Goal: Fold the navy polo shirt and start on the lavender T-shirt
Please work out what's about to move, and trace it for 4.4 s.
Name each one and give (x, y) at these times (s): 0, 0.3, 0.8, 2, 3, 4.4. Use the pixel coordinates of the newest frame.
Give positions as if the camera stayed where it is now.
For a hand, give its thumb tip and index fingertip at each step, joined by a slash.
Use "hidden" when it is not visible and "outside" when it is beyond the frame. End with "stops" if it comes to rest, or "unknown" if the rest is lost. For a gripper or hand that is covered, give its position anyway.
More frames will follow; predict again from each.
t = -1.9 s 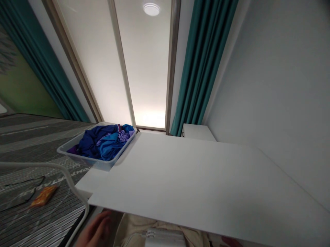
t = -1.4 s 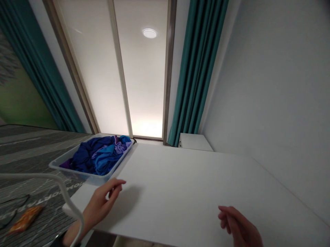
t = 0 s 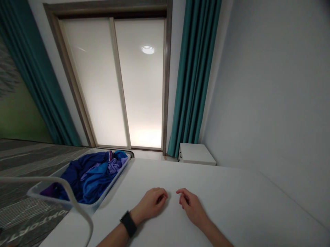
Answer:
navy polo shirt: (78, 172) (78, 172) (78, 172) (83, 169) (97, 167) (145, 176)
left hand: (164, 197)/(167, 201) (155, 189)/(157, 192) (95, 179)/(99, 175) (90, 169)/(91, 170) (75, 176)/(77, 173) (135, 158)/(132, 161)
right hand: (181, 196)/(176, 195) (178, 196)/(174, 195) (128, 180)/(123, 181) (105, 185)/(98, 184) (116, 144)/(113, 150) (153, 154)/(154, 150)

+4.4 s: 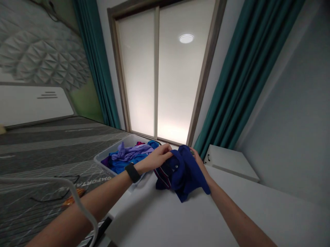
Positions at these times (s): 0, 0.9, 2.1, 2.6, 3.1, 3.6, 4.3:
navy polo shirt: (181, 173) (203, 211) (219, 205) (228, 220) (228, 217) (222, 219) (228, 221)
left hand: (175, 153)/(170, 155) (195, 180)/(197, 180) (211, 200)/(213, 199) (201, 204)/(213, 192) (220, 235)/(224, 223) (198, 177)/(203, 188) (216, 202)/(207, 201)
right hand: (189, 152)/(189, 147) (218, 198)/(213, 182) (227, 204)/(219, 192) (247, 201)/(240, 197) (254, 203)/(249, 194) (244, 205)/(233, 197) (232, 217)/(224, 201)

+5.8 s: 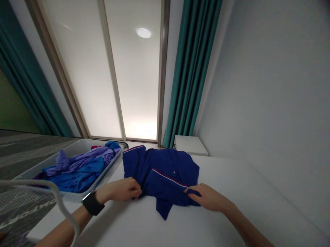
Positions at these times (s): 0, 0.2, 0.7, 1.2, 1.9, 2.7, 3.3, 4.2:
navy polo shirt: (162, 176) (166, 180) (164, 179) (164, 185) (166, 187) (165, 182) (165, 183) (168, 174)
left hand: (142, 192)/(136, 201) (152, 169)/(155, 161) (149, 173)/(149, 169) (147, 168)/(149, 165) (155, 156)/(157, 157) (143, 164)/(145, 164) (158, 158)/(156, 158) (153, 174)/(154, 165)
right hand: (191, 195)/(185, 194) (188, 178)/(182, 177) (191, 175)/(190, 168) (192, 176)/(189, 167) (188, 176)/(190, 167) (190, 170)/(185, 167) (182, 161)/(181, 160) (186, 180)/(185, 166)

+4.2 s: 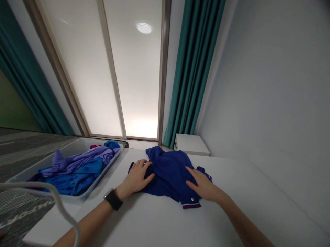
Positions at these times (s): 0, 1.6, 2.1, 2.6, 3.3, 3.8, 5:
navy polo shirt: (169, 175) (163, 171) (153, 163) (161, 165) (165, 146) (163, 170) (160, 189)
left hand: (154, 175)/(154, 166) (145, 156)/(146, 165) (133, 150)/(137, 156) (149, 159)/(151, 162) (141, 139)/(146, 137) (135, 167)/(138, 170) (155, 203)/(158, 184)
right hand: (188, 181)/(187, 167) (181, 188)/(183, 165) (184, 160)/(181, 155) (172, 163)/(167, 163) (189, 144)/(184, 144) (183, 168)/(183, 175) (191, 204)/(178, 199)

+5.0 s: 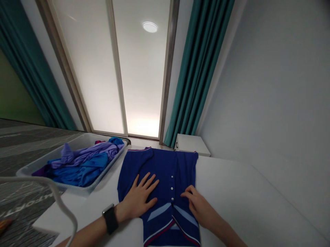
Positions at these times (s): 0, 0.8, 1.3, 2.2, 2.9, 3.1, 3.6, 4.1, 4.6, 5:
navy polo shirt: (162, 185) (162, 185) (160, 183) (161, 183) (163, 182) (165, 180) (166, 180) (170, 180) (169, 177) (171, 173)
left hand: (157, 198)/(161, 180) (160, 178)/(162, 168) (171, 169)/(173, 162) (172, 169)/(172, 162) (173, 176)/(174, 167) (181, 186)/(184, 176) (186, 205)/(193, 197) (177, 197)/(182, 191) (156, 225)/(166, 203) (155, 176)/(151, 184)
right hand: (192, 201)/(180, 196) (181, 183)/(177, 173) (198, 165)/(195, 161) (209, 162)/(204, 163) (198, 179)/(198, 173) (203, 180)/(199, 178) (204, 196)/(196, 194) (206, 210)/(193, 206) (199, 200)/(189, 197) (193, 184)/(195, 191)

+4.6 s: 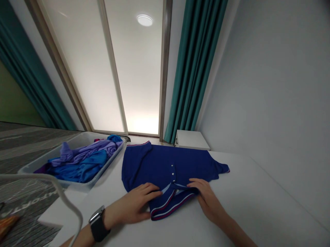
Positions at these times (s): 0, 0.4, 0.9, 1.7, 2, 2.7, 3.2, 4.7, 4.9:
navy polo shirt: (167, 172) (169, 167) (169, 174) (174, 181) (176, 182) (176, 181) stops
left hand: (154, 216)/(164, 195) (153, 170)/(149, 178) (162, 180)/(166, 173) (168, 184)/(171, 171) (145, 163)/(147, 154) (134, 161)/(135, 154) (148, 152)/(145, 151) (142, 144)/(142, 141) (155, 156)/(155, 148)
right hand: (196, 192)/(187, 189) (190, 177)/(192, 184) (191, 177)/(182, 176) (177, 189)/(175, 175) (163, 173)/(160, 163) (157, 175)/(157, 164) (158, 175)/(157, 164) (161, 179)/(158, 168) (160, 175)/(159, 165)

